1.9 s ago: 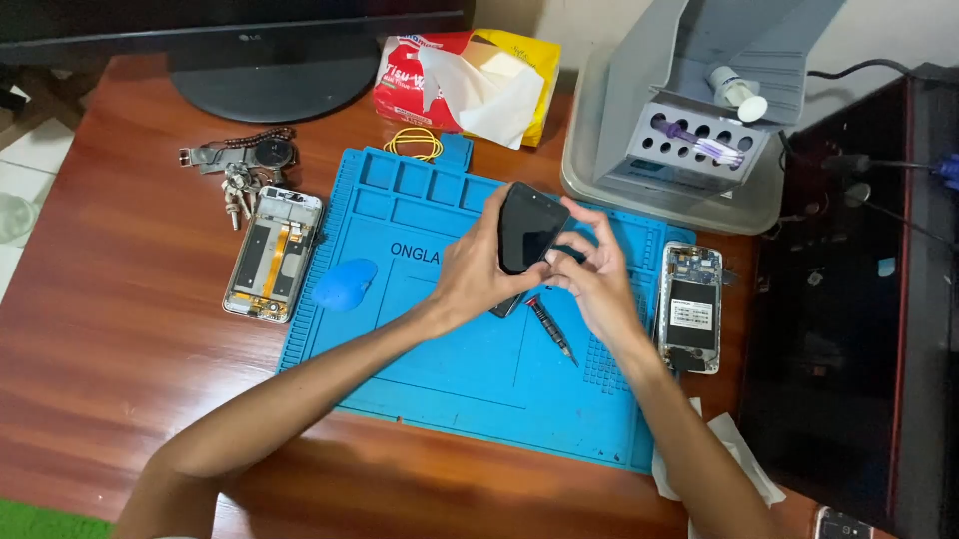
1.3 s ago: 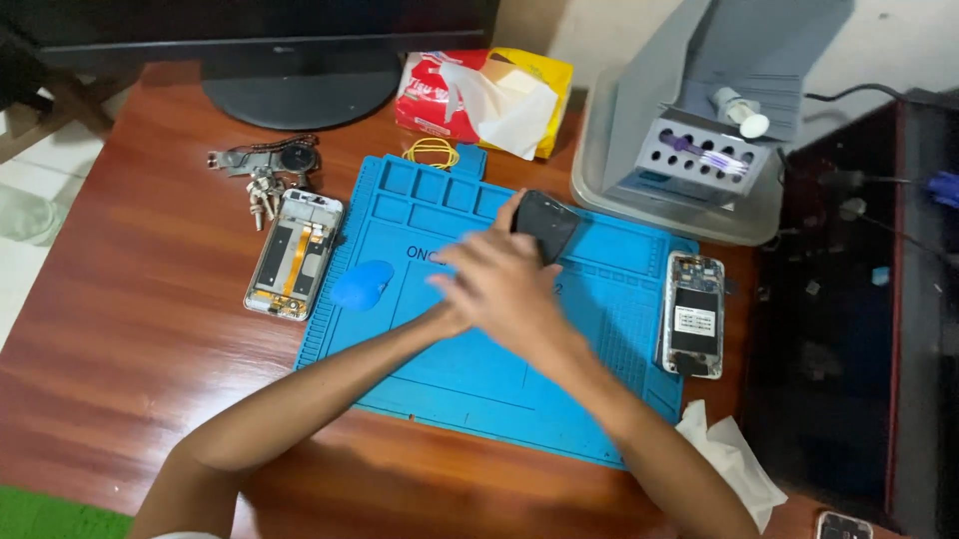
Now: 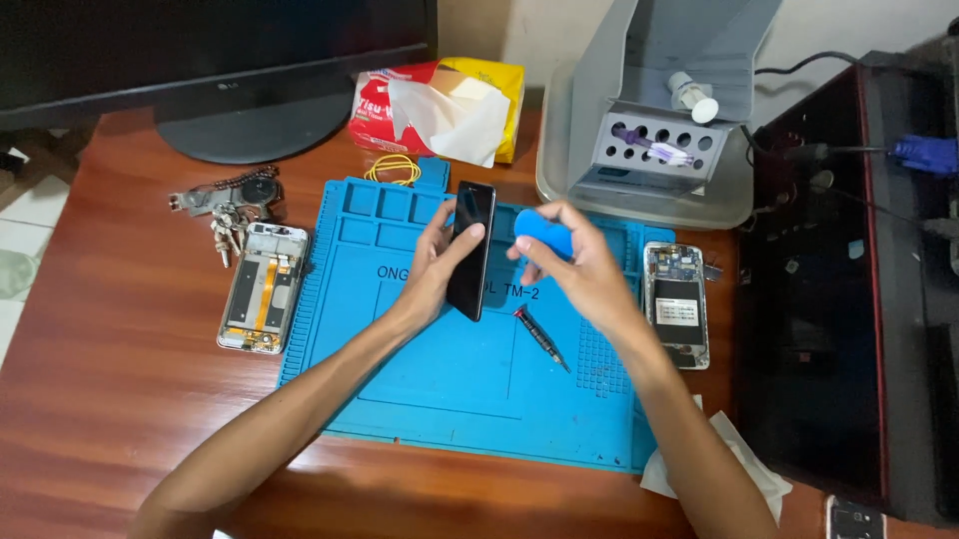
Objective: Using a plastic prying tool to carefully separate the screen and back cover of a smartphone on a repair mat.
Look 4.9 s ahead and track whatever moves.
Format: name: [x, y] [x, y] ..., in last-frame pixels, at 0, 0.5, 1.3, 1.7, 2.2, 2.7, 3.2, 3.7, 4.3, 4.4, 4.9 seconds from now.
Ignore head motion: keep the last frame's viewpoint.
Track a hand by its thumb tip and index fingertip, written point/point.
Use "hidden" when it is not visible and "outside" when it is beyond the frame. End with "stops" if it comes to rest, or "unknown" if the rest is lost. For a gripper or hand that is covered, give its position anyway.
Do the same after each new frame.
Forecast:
black smartphone: [470, 252] [480, 246] [474, 255] [474, 258] [475, 263] [473, 262] [474, 262] [475, 269] [477, 273] [479, 268] [475, 265]
blue plastic prying pick: [542, 234] [539, 246] [539, 252] [538, 257] [536, 257] [532, 264] [533, 262] [534, 253] [540, 248] [544, 244] [537, 248]
left hand: [479, 227]/[482, 202] [510, 255]/[470, 190] [491, 236]/[473, 203] [488, 230]/[483, 197] [480, 230]/[479, 215] [483, 229]/[482, 209] [488, 236]/[486, 210] [487, 238]/[477, 204] [489, 238]/[485, 212] [487, 239]/[485, 213] [443, 202]/[505, 202]
right hand: [521, 243]/[523, 225] [515, 249]/[516, 239] [512, 251]/[511, 237] [512, 256]/[509, 244] [506, 259]/[503, 252] [508, 257]/[502, 251] [512, 251]/[506, 242] [517, 238]/[515, 238] [520, 236]/[512, 234] stops

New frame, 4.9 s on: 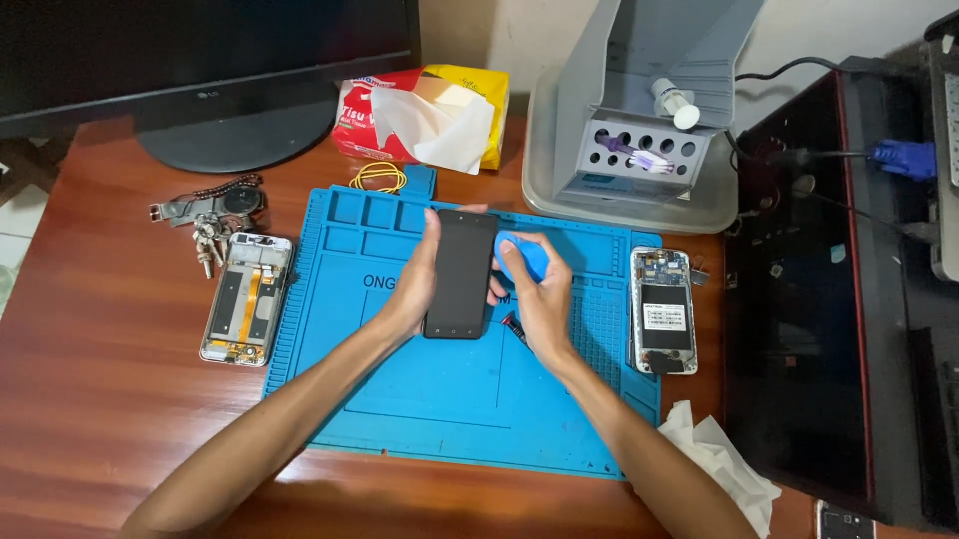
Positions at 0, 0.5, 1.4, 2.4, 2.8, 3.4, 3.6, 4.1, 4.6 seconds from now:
black smartphone: [460, 274] [463, 280] [452, 278] [440, 302] [442, 299] [434, 299] [435, 301] [442, 299] [441, 351]
left hand: [426, 212]/[490, 210] [451, 218]/[499, 222] [446, 194]/[506, 269] [480, 235]/[477, 322] [479, 235]/[481, 317] [478, 234]/[471, 319] [481, 237]/[468, 322] [469, 238]/[476, 322] [427, 391]/[471, 375]
right hand: [510, 245]/[501, 243] [514, 240]/[505, 235] [513, 239]/[507, 230] [505, 279]/[503, 276] [507, 269]/[506, 267] [502, 267]/[498, 268] [505, 267]/[503, 267] [514, 261]/[514, 256] [531, 246]/[520, 245]

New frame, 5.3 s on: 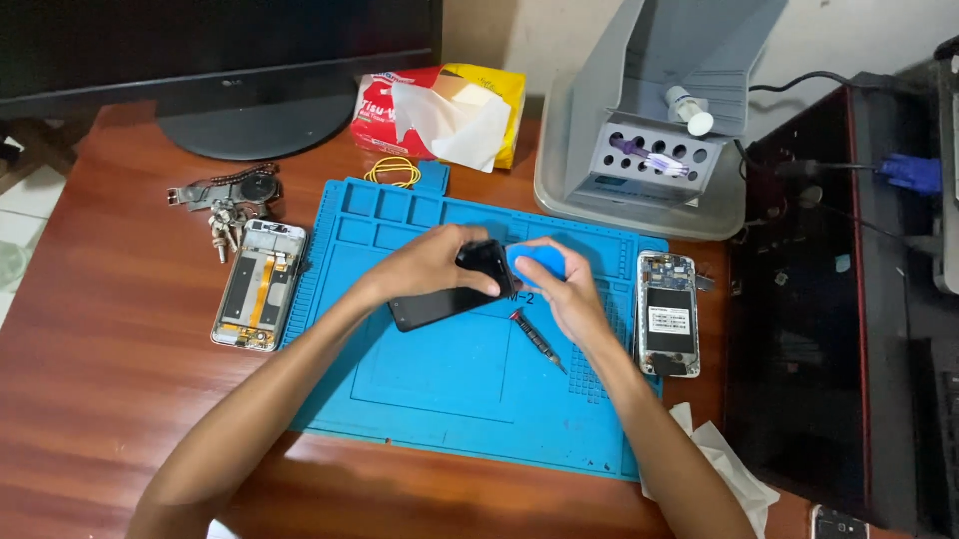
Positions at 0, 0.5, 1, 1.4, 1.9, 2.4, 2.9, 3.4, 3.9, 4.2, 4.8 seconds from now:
small black and red screwdriver: [538, 340] [538, 340] [538, 340] [538, 340] [538, 340] [538, 340] [538, 340] [538, 340] [521, 362] [513, 378] [504, 418]
left hand: [507, 295]/[495, 239] [511, 305]/[491, 255] [506, 301]/[492, 239] [506, 303]/[490, 246] [505, 297]/[486, 245] [505, 300]/[487, 243] [505, 308]/[494, 241] [504, 305]/[492, 246] [509, 314]/[494, 242] [504, 312]/[492, 244] [501, 317]/[495, 241]
right hand: [518, 261]/[515, 250] [510, 258]/[510, 249] [508, 260]/[508, 252] [512, 264]/[510, 261] [512, 269]/[510, 269] [512, 261]/[510, 260] [508, 251]/[507, 250] stops

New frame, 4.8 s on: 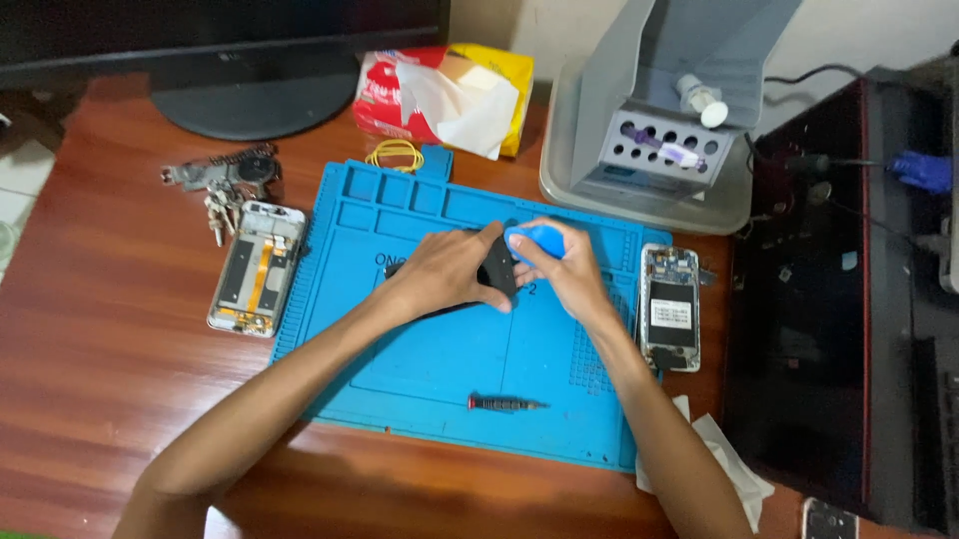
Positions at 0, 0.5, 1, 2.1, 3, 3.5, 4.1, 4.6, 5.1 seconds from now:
black smartphone: [457, 277] [453, 292] [449, 275] [459, 270] [458, 271] [458, 269] [460, 268] [487, 229] [486, 211]
blue plastic prying pick: [536, 241] [530, 245] [532, 244] [548, 242] [545, 250] [544, 252] [542, 244] [566, 236] [559, 244]
left hand: [504, 306]/[499, 229] [503, 306]/[487, 276] [515, 287]/[467, 245] [512, 313]/[496, 242] [501, 321]/[497, 247] [504, 319]/[495, 246] [504, 316]/[497, 250] [514, 284]/[468, 183] [500, 237]/[463, 188]
right hand: [511, 239]/[511, 235] [505, 247]/[502, 244] [504, 246]/[504, 244] [518, 246]/[519, 244] [516, 256]/[520, 256] [506, 252]/[507, 251] [512, 251]/[521, 227] [536, 238]/[545, 212] [527, 247]/[540, 217]

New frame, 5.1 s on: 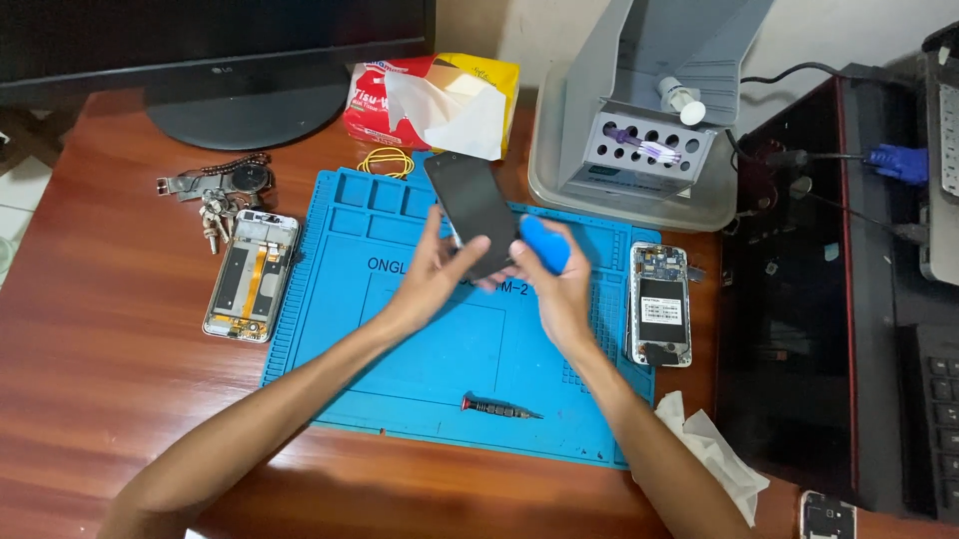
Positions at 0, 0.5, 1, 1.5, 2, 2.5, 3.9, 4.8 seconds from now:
black smartphone: [474, 214] [465, 211] [470, 215] [472, 218] [471, 222] [463, 232] [447, 241] [472, 260]
blue plastic prying pick: [545, 244] [536, 257] [529, 260] [533, 257] [530, 260] [524, 261] [514, 275] [531, 252]
left hand: [487, 239]/[450, 193] [461, 225]/[457, 191] [472, 232]/[477, 209] [471, 234]/[465, 200] [463, 223]/[464, 206] [468, 232]/[436, 188] [432, 211]/[434, 189] [472, 233]/[464, 203]
right hand: [514, 248]/[526, 219] [512, 248]/[508, 244] [507, 253]/[503, 250] [509, 247]/[504, 253] [510, 248]/[502, 252] [505, 252]/[499, 256] [491, 265]/[487, 276] [520, 234]/[509, 234]

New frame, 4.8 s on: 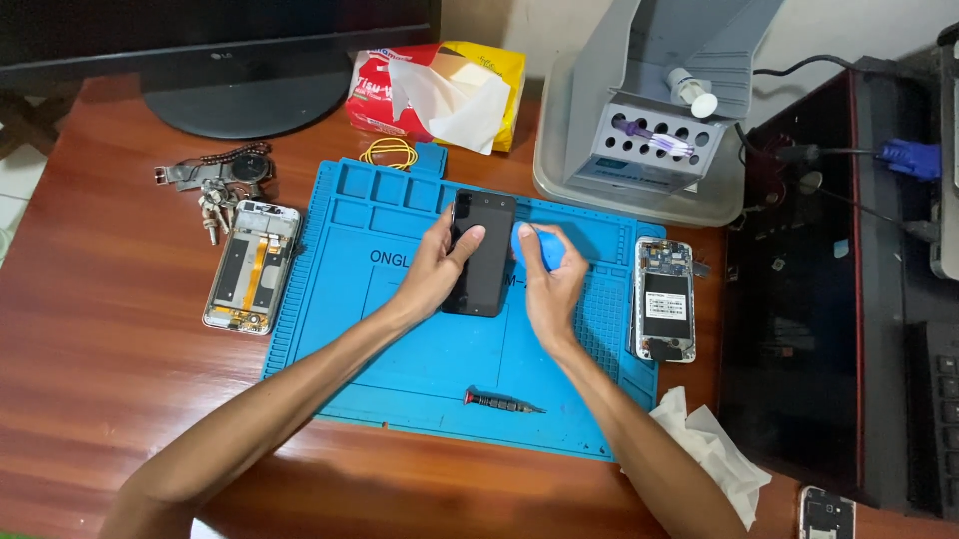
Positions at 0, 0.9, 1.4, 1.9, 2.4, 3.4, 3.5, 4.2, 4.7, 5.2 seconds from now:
black smartphone: [478, 253] [473, 263] [476, 257] [451, 241] [456, 244] [477, 266] [470, 268] [461, 290] [465, 286] [465, 295]
blue plastic prying pick: [538, 246] [545, 237] [541, 239] [515, 268] [519, 262] [552, 240] [549, 243] [547, 257] [549, 245] [538, 245]
left hand: [478, 226]/[470, 194] [468, 238]/[470, 212] [485, 227]/[480, 194] [432, 198]/[439, 181] [447, 199]/[453, 178] [494, 227]/[504, 225] [493, 226]/[501, 217] [508, 269]/[517, 249] [501, 253]/[493, 225] [514, 272]/[532, 251]
right hand: [527, 227]/[516, 227] [527, 222]/[521, 221] [524, 222]/[517, 219] [491, 257]/[492, 271] [498, 246]/[492, 260] [534, 220]/[524, 223] [530, 226]/[518, 231] [519, 252]/[522, 265] [524, 238]/[528, 249] [513, 236]/[517, 250]

